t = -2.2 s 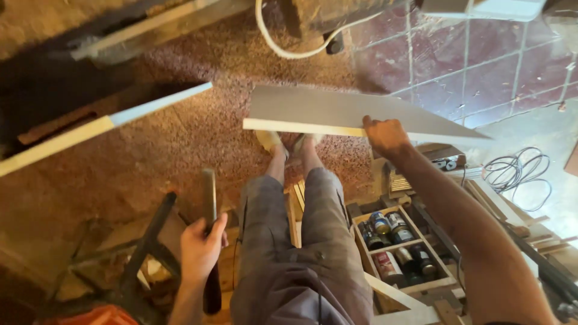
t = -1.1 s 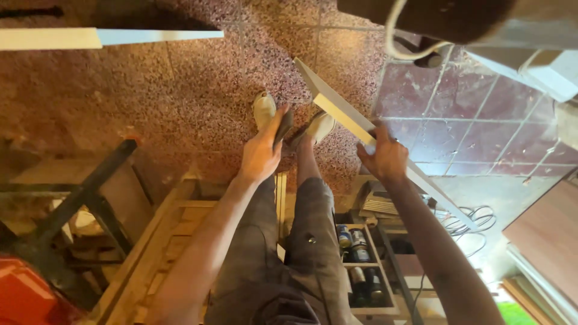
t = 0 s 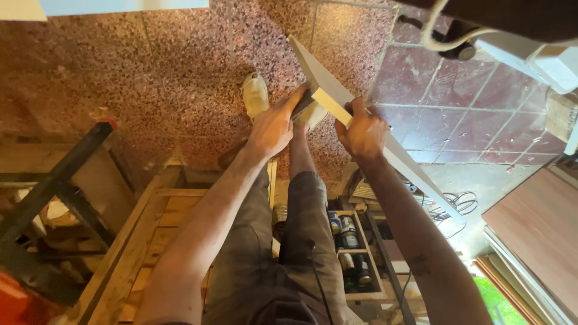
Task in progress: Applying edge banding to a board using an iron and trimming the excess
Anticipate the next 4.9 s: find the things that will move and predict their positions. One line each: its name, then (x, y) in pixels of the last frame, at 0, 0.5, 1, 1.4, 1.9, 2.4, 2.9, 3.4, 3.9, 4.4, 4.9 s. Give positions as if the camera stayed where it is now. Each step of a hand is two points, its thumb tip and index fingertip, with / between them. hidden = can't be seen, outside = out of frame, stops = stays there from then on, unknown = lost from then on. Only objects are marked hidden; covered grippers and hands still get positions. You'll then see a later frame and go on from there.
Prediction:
white laminated board: (357, 110) (360, 110) (359, 110) (362, 107) (364, 112) (369, 115) (390, 137) (401, 139) (399, 137) (401, 137) (403, 139)
wide chisel with wooden handle: (269, 126) (272, 125) (272, 124) (277, 121) (277, 124) (273, 123) (287, 51) (293, 27) (294, 28) (296, 33) (290, 30)
left hand: (292, 120)/(310, 81) (295, 121)/(312, 86) (294, 118)/(313, 80) (295, 115)/(310, 78) (295, 115)/(312, 82) (291, 113)/(312, 81) (326, 88)/(355, 83) (307, 67)/(333, 84) (300, 65)/(332, 82) (299, 70)/(329, 88) (301, 71)/(323, 88)
right hand: (338, 121)/(349, 110) (337, 120)/(351, 108) (334, 122)/(347, 109) (337, 126)/(351, 108) (337, 120)/(350, 108) (348, 123)/(352, 115) (335, 131)/(350, 119) (340, 133)/(353, 122) (339, 135)/(352, 125) (341, 130)/(354, 120) (336, 135)/(351, 121)

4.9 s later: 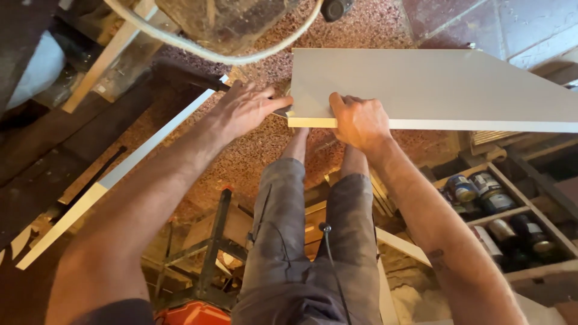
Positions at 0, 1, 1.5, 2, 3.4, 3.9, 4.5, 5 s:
white laminated board: (411, 88) (429, 92) (453, 91) (489, 89) outside outside outside outside
wide chisel with wooden handle: (228, 88) (222, 124) (218, 121) (305, 126) (506, 106) outside outside outside
left hand: (259, 106)/(287, 105) (284, 122)/(290, 116) (273, 120)/(301, 107) (350, 124)/(367, 109) (514, 104)/(521, 91) outside outside outside
right hand: (336, 128)/(339, 108) (335, 125)/(336, 110) (484, 136)/(494, 115) (488, 132)/(507, 114) outside outside outside outside

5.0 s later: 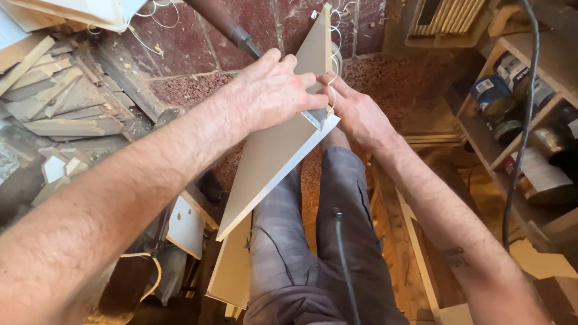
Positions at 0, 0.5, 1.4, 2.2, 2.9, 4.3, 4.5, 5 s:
white laminated board: (284, 135) (286, 134) (255, 138) (231, 193) (236, 224) (222, 182) (227, 178) (234, 159)
wide chisel with wooden handle: (253, 52) (232, 60) (232, 205) (207, 298) (265, 324) (253, 316) (238, 324) (221, 297)
left hand: (294, 101)/(314, 102) (290, 110)/(314, 80) (275, 192)/(261, 172) (205, 284)/(199, 274) (264, 307)/(263, 300) (252, 298)/(248, 287) (238, 310)/(230, 290) (223, 288)/(219, 272)
right hand: (323, 110)/(319, 100) (320, 105)/(310, 84) (314, 120)/(312, 102) (267, 226)/(248, 208) (258, 241)/(246, 226) (244, 208)/(252, 198) (246, 196)/(257, 195) (253, 178)/(269, 172)

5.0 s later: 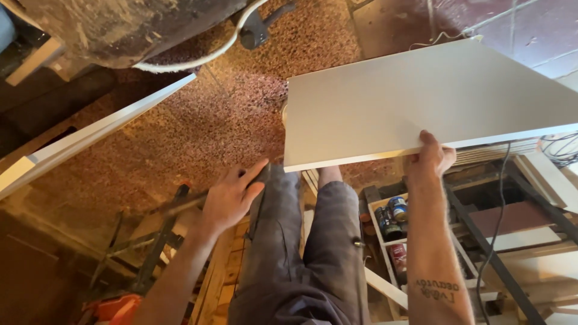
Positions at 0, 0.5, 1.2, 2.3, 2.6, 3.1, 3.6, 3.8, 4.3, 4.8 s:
white laminated board: (411, 101) (403, 99) (396, 96) (474, 90) (516, 87) (564, 93) outside outside outside (548, 88)
wide chisel with wooden handle: (221, 191) (220, 163) (232, 149) (300, 168) (316, 165) (394, 164) outside outside outside (477, 145)
left hand: (259, 185)/(264, 161) (266, 170)/(273, 148) (269, 167)/(283, 149) (364, 154)/(346, 145) (363, 153)/(354, 139) (436, 145)/(415, 133) outside outside outside (501, 146)/(486, 132)
right hand: (422, 133)/(439, 144) (421, 128)/(435, 139) (422, 118)/(416, 116) (437, 114)/(425, 121) outside outside outside outside outside outside

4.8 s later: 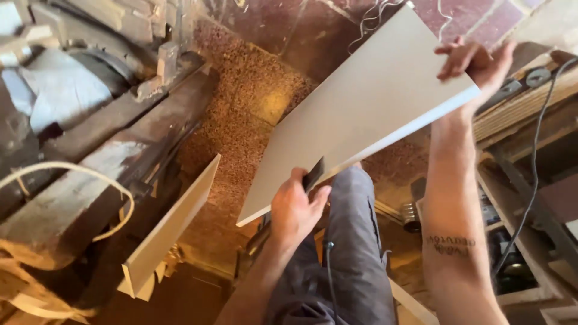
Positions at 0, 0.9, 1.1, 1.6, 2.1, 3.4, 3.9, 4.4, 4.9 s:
white laminated board: (352, 113) (219, 265) (197, 304) (183, 324) (207, 288) outside outside outside outside
wide chisel with wooden handle: (289, 203) outside outside outside outside outside outside outside outside
left hand: (327, 189)/(307, 182) outside/(207, 320) outside outside outside outside outside outside outside
right hand: (515, 43)/(466, 66) (300, 311)/(276, 298) outside outside (286, 246)/(269, 243) outside outside unknown

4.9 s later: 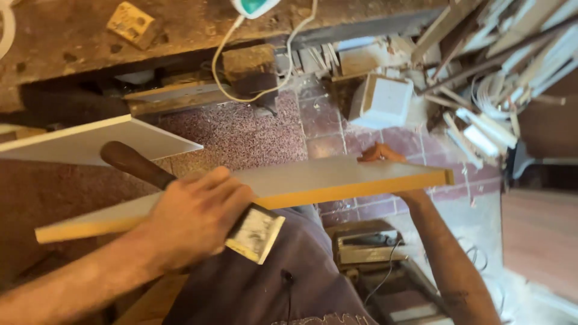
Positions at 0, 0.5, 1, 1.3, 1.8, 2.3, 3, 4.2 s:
white laminated board: (271, 185) (259, 184) (289, 166) (326, 158) (332, 156) (327, 152) (317, 152) (299, 150)
wide chisel with wooden handle: (190, 197) (121, 189) (182, 177) (248, 164) (259, 161) (264, 157) (252, 159) (251, 164)
left hand: (235, 217)/(241, 206) (156, 202)/(156, 187) (198, 162)/(197, 164) (263, 157)/(256, 163) (271, 155)/(267, 157) (273, 151)/(270, 152) (257, 152)/(257, 147) (259, 158)/(257, 144)
right hand: (373, 175)/(364, 164) (359, 183)/(367, 168) (342, 183)/(341, 169) (353, 181)/(351, 170) (336, 178)/(334, 167) (327, 166)/(327, 165) (318, 171)/(318, 163) (276, 161)/(271, 154)

